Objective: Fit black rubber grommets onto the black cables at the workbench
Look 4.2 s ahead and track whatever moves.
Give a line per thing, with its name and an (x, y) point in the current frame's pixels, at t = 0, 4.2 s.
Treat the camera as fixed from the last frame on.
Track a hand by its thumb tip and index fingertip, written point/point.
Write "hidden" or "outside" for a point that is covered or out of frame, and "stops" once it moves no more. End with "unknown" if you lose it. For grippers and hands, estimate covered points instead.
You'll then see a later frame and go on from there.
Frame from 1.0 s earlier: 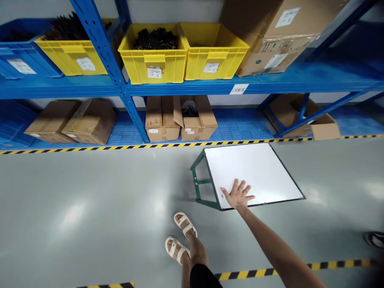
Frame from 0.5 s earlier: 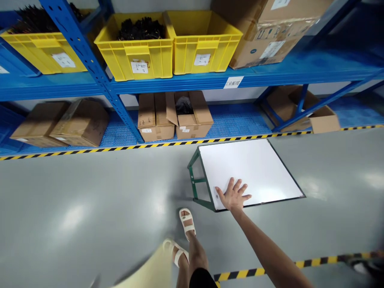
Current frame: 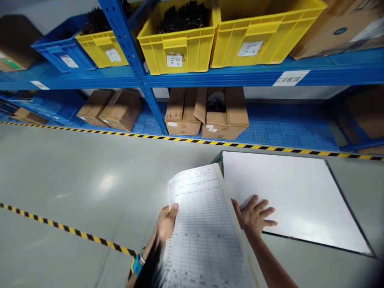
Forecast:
white and yellow paper forms: (204, 232) (153, 143)
left hand: (180, 202)/(185, 211) (145, 137)/(146, 140)

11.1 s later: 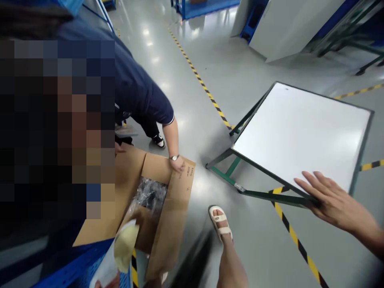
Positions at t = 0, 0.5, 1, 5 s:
green cart with white top: (306, 140) (269, 153) (236, 165) (203, 187)

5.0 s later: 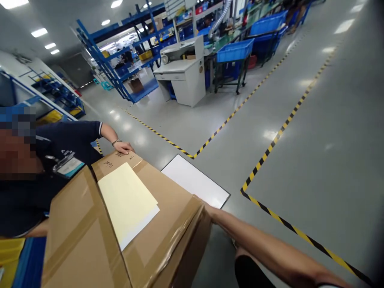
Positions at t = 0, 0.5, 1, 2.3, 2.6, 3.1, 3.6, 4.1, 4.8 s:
green cart with white top: (193, 184) hidden hidden (164, 206) (156, 185) (149, 155) (134, 137) (123, 124) (113, 112)
taped brown cardboard box: hidden hidden (129, 230) (125, 168) (123, 148) (122, 127) (115, 113) (108, 104) (102, 96)

